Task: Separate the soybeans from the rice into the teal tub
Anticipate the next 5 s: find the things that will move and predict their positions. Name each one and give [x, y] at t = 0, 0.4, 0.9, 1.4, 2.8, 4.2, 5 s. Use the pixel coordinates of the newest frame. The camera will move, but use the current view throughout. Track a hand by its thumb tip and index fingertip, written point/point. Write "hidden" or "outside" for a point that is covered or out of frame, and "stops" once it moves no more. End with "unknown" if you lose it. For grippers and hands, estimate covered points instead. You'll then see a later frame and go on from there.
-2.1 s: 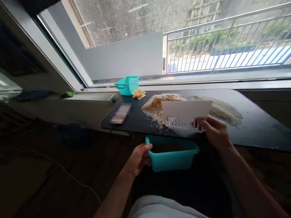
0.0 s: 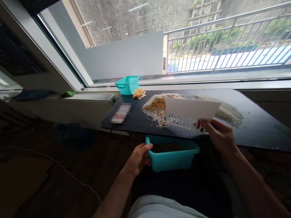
white slotted plastic scraper: [190, 114] [185, 115] [179, 121] [187, 112] [180, 113] [176, 116] [173, 117]
right hand: [200, 120]/[198, 122] [195, 119]/[194, 124] [191, 124]/[189, 125] [195, 119]/[194, 119] [191, 119]/[189, 122] [189, 121]/[185, 122] [186, 122]/[182, 121]

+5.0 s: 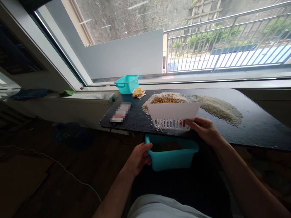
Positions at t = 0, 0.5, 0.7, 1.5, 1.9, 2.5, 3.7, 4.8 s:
white slotted plastic scraper: [173, 116] [173, 117] [173, 118] [176, 117] [180, 116] [195, 106] [195, 103] [197, 124]
right hand: [186, 121]/[182, 120] [186, 122]/[182, 121] [186, 122]/[182, 121] [188, 122]/[184, 123] [187, 125]/[185, 127] [200, 113]/[198, 116] [201, 111]/[199, 113] [209, 133]/[206, 131]

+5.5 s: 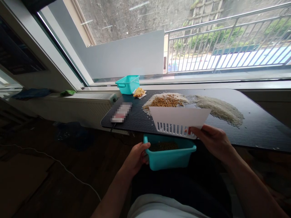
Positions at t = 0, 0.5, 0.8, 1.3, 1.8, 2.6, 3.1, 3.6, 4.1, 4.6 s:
white slotted plastic scraper: [178, 121] [200, 114] [205, 104] [192, 105] [180, 106] [192, 110] [202, 107] [215, 130] [187, 128] [188, 119]
teal plastic tub: [169, 153] [168, 152] [167, 154] [169, 154] [170, 154] [171, 154] [176, 154] [180, 155] [170, 152] [161, 150]
left hand: [151, 143]/[144, 151] [149, 142]/[144, 149] [149, 143]/[143, 151] [150, 143]/[144, 151] [151, 143]/[145, 150] [152, 143]/[146, 150] [156, 143]/[150, 149] [159, 143]/[153, 150] [151, 141]/[144, 149] [142, 142]/[135, 150]
right hand: [189, 129]/[186, 127] [206, 126]/[206, 126] [209, 115]/[208, 115] [198, 114]/[197, 117] [187, 114]/[187, 115] [196, 119]/[195, 120] [204, 118]/[204, 118] [220, 147]/[220, 149] [194, 141]/[191, 139] [193, 134]/[192, 132]

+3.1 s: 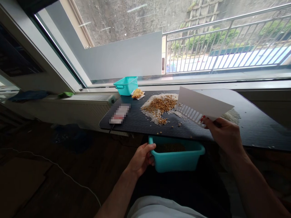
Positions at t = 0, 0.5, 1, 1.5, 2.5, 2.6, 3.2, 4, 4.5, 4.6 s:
white slotted plastic scraper: [201, 107] [214, 129] [186, 128] [187, 119] [195, 108] [195, 112] [200, 108] [194, 118] [229, 105] [236, 99]
teal plastic tub: [176, 154] [179, 156] [170, 152] [160, 151] [165, 153] [165, 153] stops
left hand: [156, 144]/[150, 150] [159, 143]/[152, 151] [150, 142]/[143, 150] [142, 143]/[135, 151] [145, 143]/[139, 150] [146, 143]/[139, 150] [146, 143]/[140, 150] [147, 144]/[141, 151] stops
right hand: [203, 118]/[203, 118] [219, 147]/[219, 148] [194, 141]/[190, 139] [193, 134]/[191, 132] [198, 119]/[197, 119] [197, 122]/[197, 121] [202, 119]/[205, 122] [200, 130]/[201, 128] [233, 115]/[236, 116] [238, 110]/[241, 110]

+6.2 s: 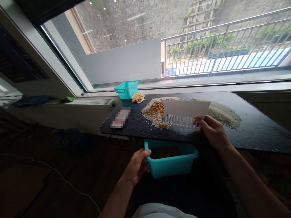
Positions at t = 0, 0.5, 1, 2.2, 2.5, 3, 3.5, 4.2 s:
white slotted plastic scraper: [185, 114] [186, 116] [183, 116] [176, 122] [182, 116] [180, 117] [179, 117] [179, 118]
right hand: [196, 117]/[195, 122] [198, 117]/[197, 122] [196, 119]/[195, 123] [190, 126]/[189, 128] [193, 119]/[193, 124] [192, 120]/[192, 125] stops

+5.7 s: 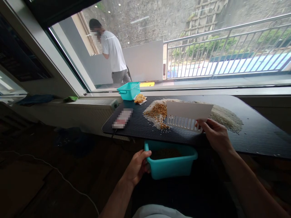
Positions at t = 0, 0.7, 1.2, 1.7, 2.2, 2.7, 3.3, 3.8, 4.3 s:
white slotted plastic scraper: [188, 116] [183, 117] [189, 119] [187, 118] [182, 117] [181, 118] [180, 118] [177, 121] [179, 122]
right hand: [198, 119]/[198, 125] [194, 121]/[194, 126] [201, 120]/[201, 125] [199, 121]/[198, 125] [195, 121]/[194, 126] [193, 122]/[194, 128] [192, 122]/[192, 127] [191, 125]/[189, 129] [193, 127]/[192, 131]

